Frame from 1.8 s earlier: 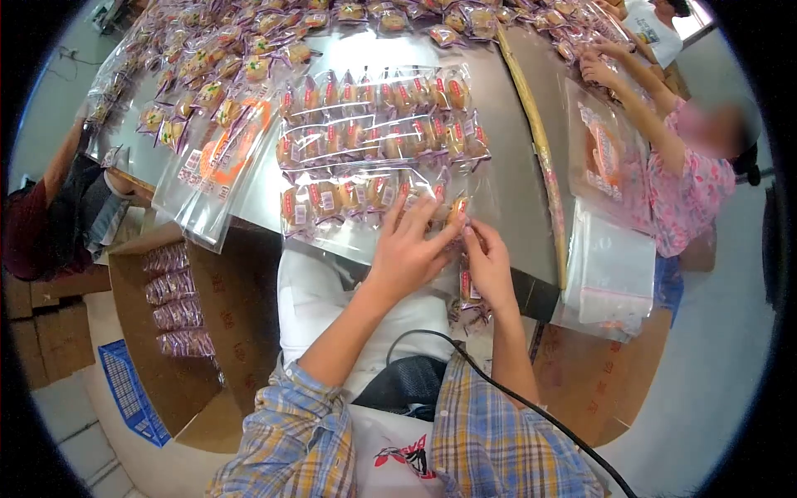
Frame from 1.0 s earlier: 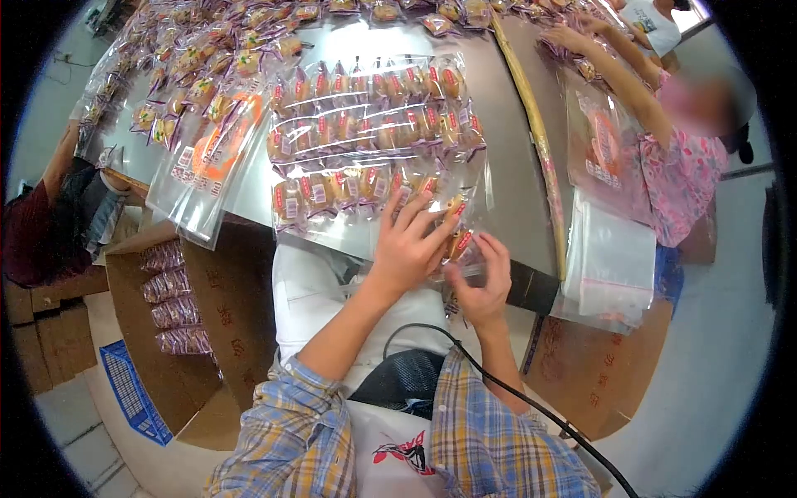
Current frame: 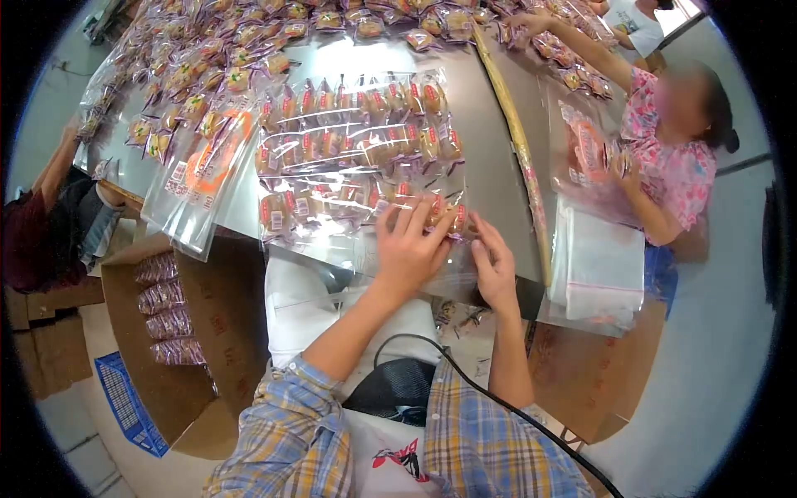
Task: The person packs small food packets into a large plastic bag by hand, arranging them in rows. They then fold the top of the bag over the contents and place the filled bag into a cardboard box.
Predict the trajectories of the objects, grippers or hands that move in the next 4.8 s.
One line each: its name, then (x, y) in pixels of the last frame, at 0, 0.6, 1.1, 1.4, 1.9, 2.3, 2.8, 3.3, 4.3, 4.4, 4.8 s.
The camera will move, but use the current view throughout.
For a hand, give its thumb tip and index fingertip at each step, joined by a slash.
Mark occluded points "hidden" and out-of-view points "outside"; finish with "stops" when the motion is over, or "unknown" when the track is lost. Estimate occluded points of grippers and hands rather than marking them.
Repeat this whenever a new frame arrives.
small purple-edged cake packet: (436, 213) (427, 197) (424, 202) (424, 202) (428, 200) (433, 193) stops
small purple-edged cake packet: (460, 220) (447, 200) (449, 201) (446, 207) (451, 202) stops
left hand: (448, 243)/(454, 214) (437, 232)/(433, 195) (372, 234)/(369, 201) (369, 224)/(379, 198) (366, 225)/(370, 188) (349, 227)/(344, 196) (332, 221)/(324, 190) (326, 234)/(298, 207) (307, 215)/(282, 207) (305, 213)/(284, 202) (329, 225)/(312, 193)
right hand: (471, 245)/(472, 214) (464, 250)/(460, 237) (439, 241)/(449, 205) (447, 237)/(440, 210) (427, 230)/(425, 206) (390, 248)/(382, 219) (369, 227)/(369, 197) (376, 219)/(383, 190) (377, 221)/(386, 197) (377, 221)/(384, 197) (377, 218)/(379, 191)

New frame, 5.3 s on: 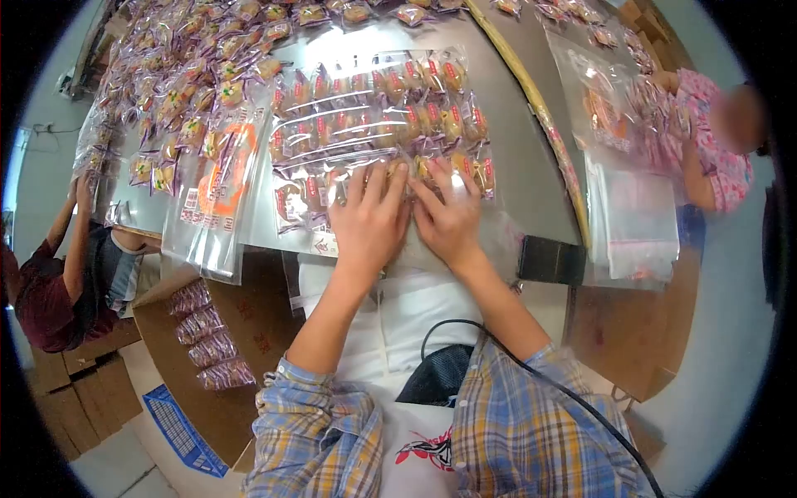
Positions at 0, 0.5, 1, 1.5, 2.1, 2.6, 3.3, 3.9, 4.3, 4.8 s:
large clear plastic bag with rows of packets: (380, 149) (380, 152) (371, 150) (362, 146) (368, 144) (373, 151) stops
small purple-edged cake packet: (410, 15) (410, 15) (410, 15) (407, 14) (439, 94) (435, 227) (419, 204) (416, 177) stops
left hand: (403, 200)/(403, 169) (402, 202)/(401, 174) (410, 201)/(406, 168) (411, 201)/(407, 170) (415, 200)/(405, 166) (410, 200)/(400, 171) (405, 202)/(392, 183) stops
right hand: (420, 199)/(414, 179) (423, 196)/(418, 179) (433, 193)/(431, 181) (400, 31)/outside (453, 86)/(428, 70) (438, 238)/(449, 208) (424, 218)/(416, 189) (420, 196)/(422, 166) (415, 187)/(422, 160) (420, 201)/(416, 167)

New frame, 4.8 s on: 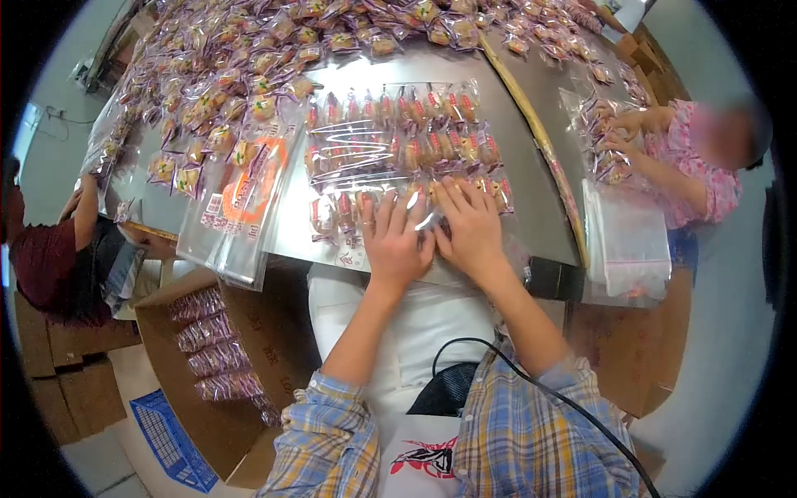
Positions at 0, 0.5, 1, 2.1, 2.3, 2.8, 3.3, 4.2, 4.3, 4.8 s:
large clear plastic bag with rows of packets: (406, 173) (403, 171) (408, 169) (403, 168) (402, 167) (402, 170) (398, 167) stops
small purple-edged cake packet: (381, 45) (381, 45) (381, 45) (381, 45) (381, 45) (381, 45) (381, 45) (383, 50) (382, 56) (424, 93)
left hand: (426, 228)/(418, 199) (396, 237)/(395, 209) (412, 230)/(407, 197) (403, 237)/(408, 221) (407, 234)/(412, 212) (411, 236)/(416, 210) (407, 239)/(417, 213) (409, 235)/(419, 214) (408, 235)/(418, 213) (410, 233)/(419, 206)
right hand: (441, 221)/(440, 190) (432, 223)/(432, 185) (433, 232)/(435, 188) (421, 221)/(416, 194) (423, 223)/(418, 193) (468, 167)/(469, 154) (405, 71)/(412, 34) (376, 72)/(378, 44) (373, 73)/(377, 48) (427, 98)/(430, 76)

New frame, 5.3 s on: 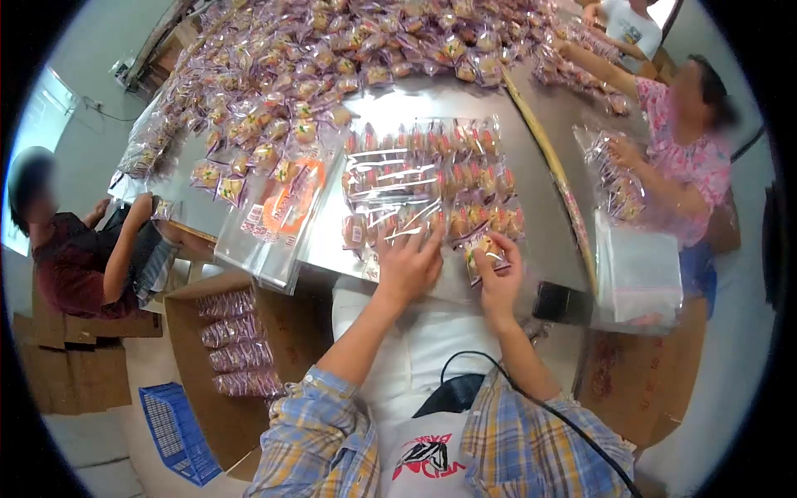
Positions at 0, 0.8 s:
small purple-edged cake packet: (483, 254) (456, 240)
left hand: (435, 253)/(440, 226) (436, 246)/(434, 210)
right hand: (475, 254)/(490, 237) (451, 260)/(468, 231)

